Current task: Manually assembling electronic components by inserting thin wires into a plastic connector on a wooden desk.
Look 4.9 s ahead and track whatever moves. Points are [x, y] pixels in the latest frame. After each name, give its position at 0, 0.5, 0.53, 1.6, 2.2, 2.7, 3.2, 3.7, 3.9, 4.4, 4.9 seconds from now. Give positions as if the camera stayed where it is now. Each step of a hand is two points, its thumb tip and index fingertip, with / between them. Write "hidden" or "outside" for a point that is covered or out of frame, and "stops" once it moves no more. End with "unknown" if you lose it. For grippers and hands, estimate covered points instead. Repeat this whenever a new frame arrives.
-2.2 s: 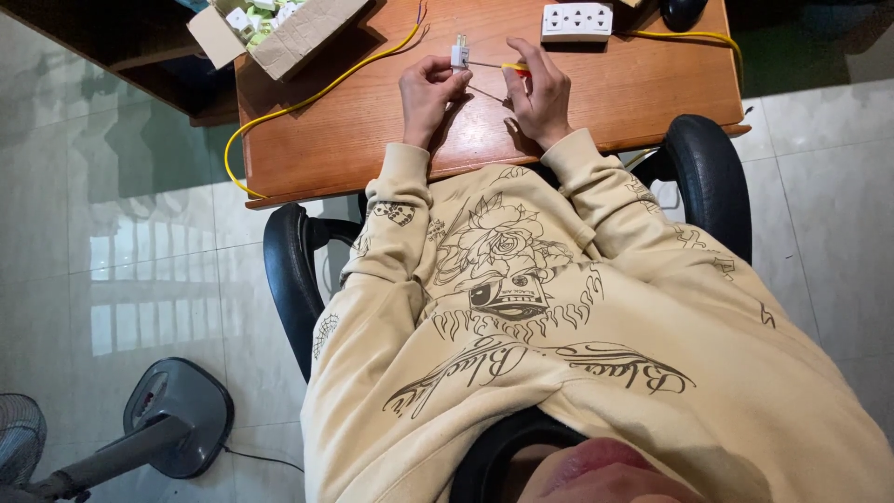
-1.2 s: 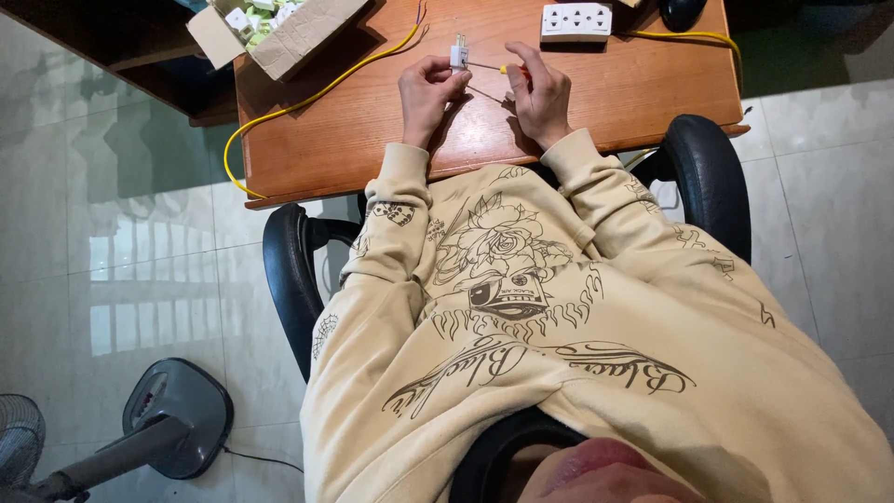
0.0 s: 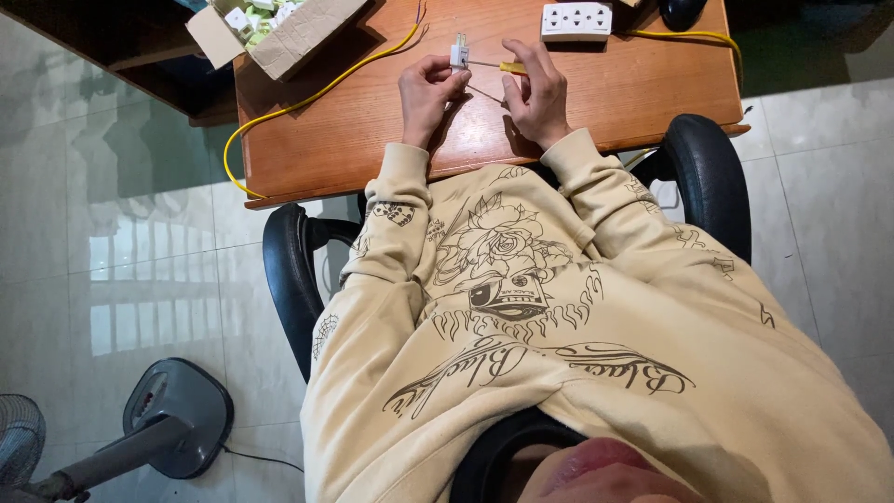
white plug base half: [455, 54] [455, 55] [456, 55] [461, 55] [467, 60] stops
white plug cover half: [462, 56] [462, 56] [463, 57] [467, 57] [471, 61] [470, 60] [463, 60] [473, 53] [469, 52] [461, 47] [434, 67]
left hand: [471, 74]/[459, 60] [471, 73]/[459, 61] [471, 72]/[460, 61] [471, 72]/[462, 55] [470, 73]/[464, 56] [466, 71]/[462, 56] [460, 73]/[455, 50] [473, 66]/[469, 42] [472, 63]/[466, 43] [466, 58]/[460, 34] [432, 76]/[429, 53]
right hand: [505, 74]/[505, 43] [508, 63]/[508, 42] [509, 63]/[507, 43] [516, 61]/[513, 42] [513, 55]/[512, 41] [512, 56]/[510, 42] [514, 53]/[513, 40] [501, 67]/[502, 48] [495, 75]/[498, 56] [497, 71]/[500, 53] [520, 76]/[510, 61]

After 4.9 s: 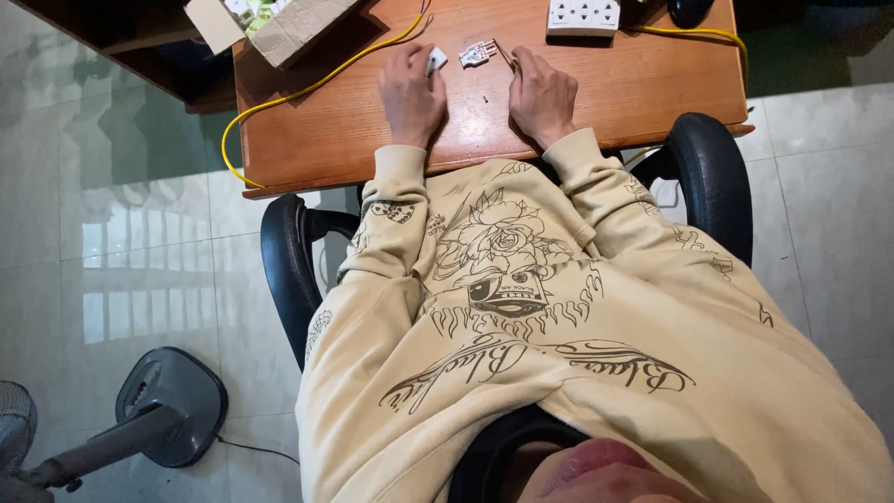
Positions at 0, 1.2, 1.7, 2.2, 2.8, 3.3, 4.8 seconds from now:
white plug cover half: [437, 59] [410, 53] stops
metal plug pin: [489, 45] [492, 45] [494, 50] [484, 36] [483, 36] hidden [465, 40]
left hand: [435, 69]/[432, 45] [493, 61]/[483, 43] [495, 65]/[487, 46] [491, 50]/[478, 33] [484, 45]/[481, 30] [479, 38]/[480, 33] [453, 38]/[466, 18]
right hand: [524, 70]/[515, 54] [518, 74]/[510, 59] [521, 69]/[514, 59] [497, 65]/[493, 53] [497, 70]/[491, 52] [504, 67]/[497, 47] [509, 66]/[500, 57]

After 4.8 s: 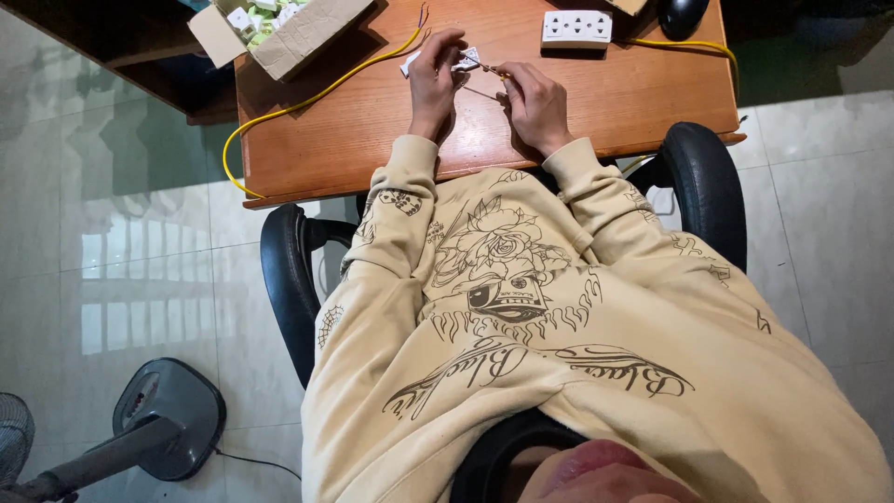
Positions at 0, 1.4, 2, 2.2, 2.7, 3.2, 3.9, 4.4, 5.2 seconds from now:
screwdriver with red and yellow handle: [500, 73] [514, 75] [515, 74] [518, 72] [516, 71] [514, 76] [509, 79] stops
metal plug pin: [462, 53] [473, 66] [475, 64] [480, 67] [476, 65] [473, 66] stops
left hand: [451, 51]/[464, 32] [470, 64]/[475, 51] [467, 70]/[478, 56] [478, 67]/[478, 40] [478, 63]/[475, 56] [476, 65]/[476, 59] [471, 61]/[469, 54] stops
right hand: [506, 78]/[497, 69] [524, 67]/[524, 42] [518, 72]/[520, 51] [523, 67]/[524, 45] [516, 70]/[517, 55] [522, 74]/[518, 47] [512, 78]/[509, 57] [506, 81]/[502, 60] [502, 88]/[504, 58]

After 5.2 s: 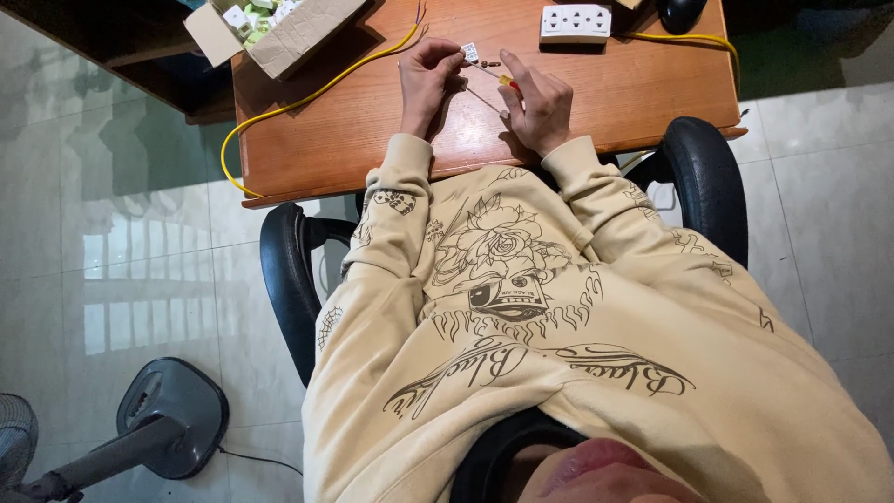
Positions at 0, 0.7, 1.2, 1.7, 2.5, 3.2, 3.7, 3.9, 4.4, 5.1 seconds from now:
screwdriver with red and yellow handle: [504, 80] [504, 80] [523, 59] [522, 60] [524, 59] [511, 67] [509, 70] stops
metal plug pin: [465, 61] [464, 62] hidden hidden hidden [478, 77] stops
metal plug pin: [489, 64] [489, 64] [489, 64] [494, 66] [478, 58] [464, 51] [464, 56] stops
left hand: [465, 54]/[461, 49] [465, 54]/[462, 50] [447, 50]/[448, 44] [490, 65]/[492, 63] [465, 46]/[475, 48] [458, 63]/[467, 38] [468, 55]/[464, 44] [470, 57]/[465, 45] stops
right hand: [499, 83]/[501, 52] [504, 81]/[499, 54] [530, 60]/[534, 29] [527, 62]/[532, 33] [529, 60]/[533, 32] [517, 64]/[514, 46] [514, 65]/[507, 62] [513, 66]/[505, 63] [514, 65]/[506, 64] [512, 69]/[516, 49]

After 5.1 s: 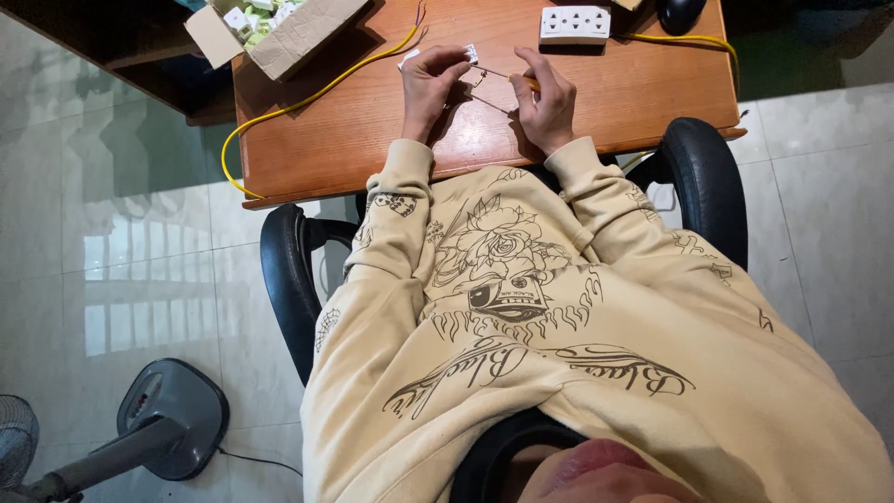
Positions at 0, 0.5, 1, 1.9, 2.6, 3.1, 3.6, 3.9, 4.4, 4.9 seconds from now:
metal plug pin: [469, 63] [472, 64] [472, 64] [472, 67] [475, 71] [474, 69] [471, 65] [474, 68] [491, 80] [496, 82]
left hand: [473, 64]/[470, 51] [474, 68]/[471, 57] [472, 68]/[472, 58] [472, 72]/[475, 62] [465, 82]/[477, 70] [466, 81]/[476, 67] [474, 65]/[471, 59] [478, 69]/[474, 67] [495, 81]/[488, 60] [494, 80]/[495, 73]
right hand: [513, 71]/[517, 51] [523, 68]/[523, 44] [524, 68]/[525, 42] [524, 66]/[530, 38] [517, 74]/[521, 46] [517, 74]/[521, 45] [522, 61]/[521, 54] [505, 77]/[507, 69] [486, 90]/[495, 83] [496, 82]/[500, 82]

